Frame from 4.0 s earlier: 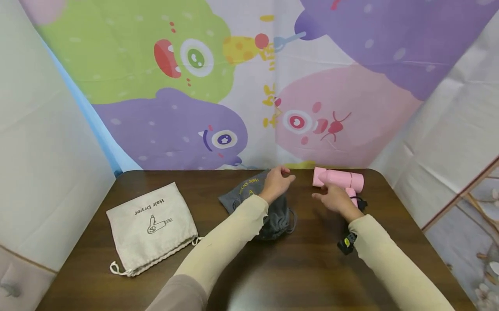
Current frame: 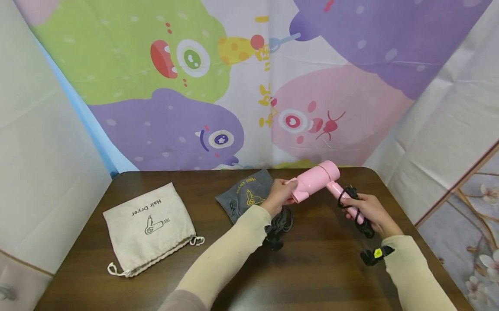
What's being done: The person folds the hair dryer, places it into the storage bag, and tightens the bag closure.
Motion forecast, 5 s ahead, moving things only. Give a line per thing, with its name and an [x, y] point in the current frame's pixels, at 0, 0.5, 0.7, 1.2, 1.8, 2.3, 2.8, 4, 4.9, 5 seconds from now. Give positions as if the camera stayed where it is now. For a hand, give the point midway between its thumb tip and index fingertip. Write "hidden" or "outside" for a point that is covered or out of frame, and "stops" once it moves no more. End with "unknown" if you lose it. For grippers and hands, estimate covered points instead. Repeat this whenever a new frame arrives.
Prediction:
pink hair dryer with black cord: [327, 187] [318, 185] [313, 185] [302, 186] [292, 191] [288, 194] [280, 199] [266, 215] [261, 217] [261, 218]
left hand: [290, 182] [281, 181] [277, 182] [267, 183] [258, 187] [255, 189] [253, 192] [255, 202] [249, 203] [249, 203]
right hand: [334, 198] [326, 197] [322, 198] [313, 199] [304, 202] [301, 205] [297, 210] [287, 221] [283, 223] [282, 224]

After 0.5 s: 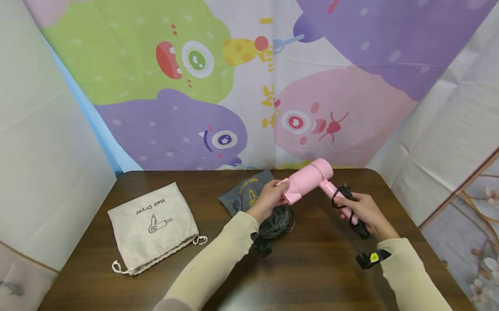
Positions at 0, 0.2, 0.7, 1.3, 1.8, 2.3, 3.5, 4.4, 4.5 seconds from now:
pink hair dryer with black cord: [320, 186] [316, 186] [305, 187] [294, 191] [290, 194] [283, 199] [269, 215] [264, 217] [263, 218]
left hand: [283, 182] [279, 183] [269, 183] [261, 187] [258, 189] [256, 192] [258, 202] [252, 203] [252, 203]
right hand: [329, 198] [325, 198] [315, 200] [307, 203] [304, 206] [299, 210] [289, 221] [285, 223] [285, 224]

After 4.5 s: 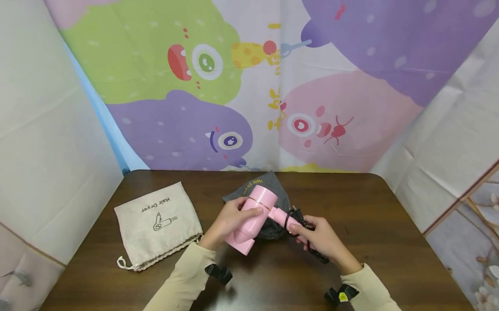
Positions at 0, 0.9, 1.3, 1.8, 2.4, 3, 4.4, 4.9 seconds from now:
pink hair dryer with black cord: [267, 219] [261, 218] [261, 222] [263, 220] [259, 217] [257, 214] [263, 220] [263, 219]
left hand: [256, 203] [251, 200] [253, 203] [254, 202] [248, 199] [243, 196] [241, 207] [225, 209]
right hand: [288, 225] [279, 221] [277, 224] [278, 218] [269, 212] [270, 216] [275, 220] [277, 218]

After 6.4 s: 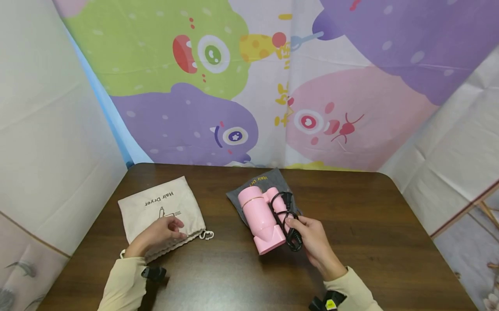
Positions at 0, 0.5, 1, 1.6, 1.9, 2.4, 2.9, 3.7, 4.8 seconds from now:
pink hair dryer with black cord: [268, 219] [268, 220] [268, 221] [268, 222] [265, 224] [257, 227] [249, 232] [244, 244] [238, 252]
cream drawstring storage bag: [161, 219] [161, 219] [161, 218] [166, 219] [170, 220] [182, 221] [191, 221] [198, 223] [210, 217]
left hand: [186, 229] [185, 232] [184, 231] [190, 218] [196, 213] [207, 205] [216, 200] [226, 203] [240, 204]
right hand: [281, 217] [281, 218] [281, 218] [281, 219] [278, 221] [272, 226] [264, 229] [253, 237] [244, 235]

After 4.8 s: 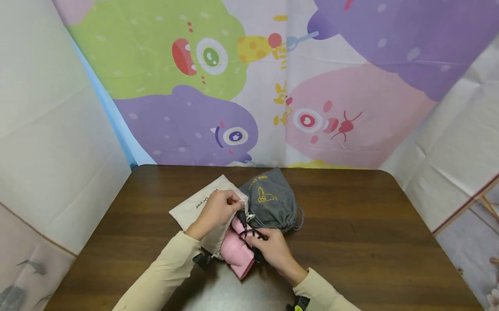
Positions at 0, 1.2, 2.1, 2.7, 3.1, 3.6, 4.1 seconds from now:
pink hair dryer with black cord: [239, 250] [237, 246] [240, 238] [238, 241] [236, 243] stops
cream drawstring storage bag: [211, 215] [225, 207] [214, 214] [209, 216] stops
left hand: [240, 202] [231, 227] [230, 230] [239, 213] [240, 217] [238, 217] [240, 223]
right hand: [245, 233] [246, 222] [237, 221] [231, 220] [225, 215] [240, 229] [250, 223]

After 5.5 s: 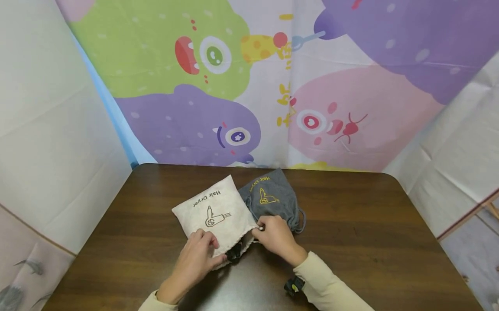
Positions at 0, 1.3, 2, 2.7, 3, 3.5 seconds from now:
pink hair dryer with black cord: [235, 253] [235, 253] [228, 258] [220, 226] [220, 205] [222, 195]
cream drawstring storage bag: [215, 219] [214, 219] [216, 222] [217, 209] [218, 201] [215, 202]
left hand: [219, 248] [202, 253] [195, 268] [182, 227] [169, 212] [156, 203]
right hand: [256, 228] [255, 229] [259, 237] [266, 204] [273, 184] [285, 175]

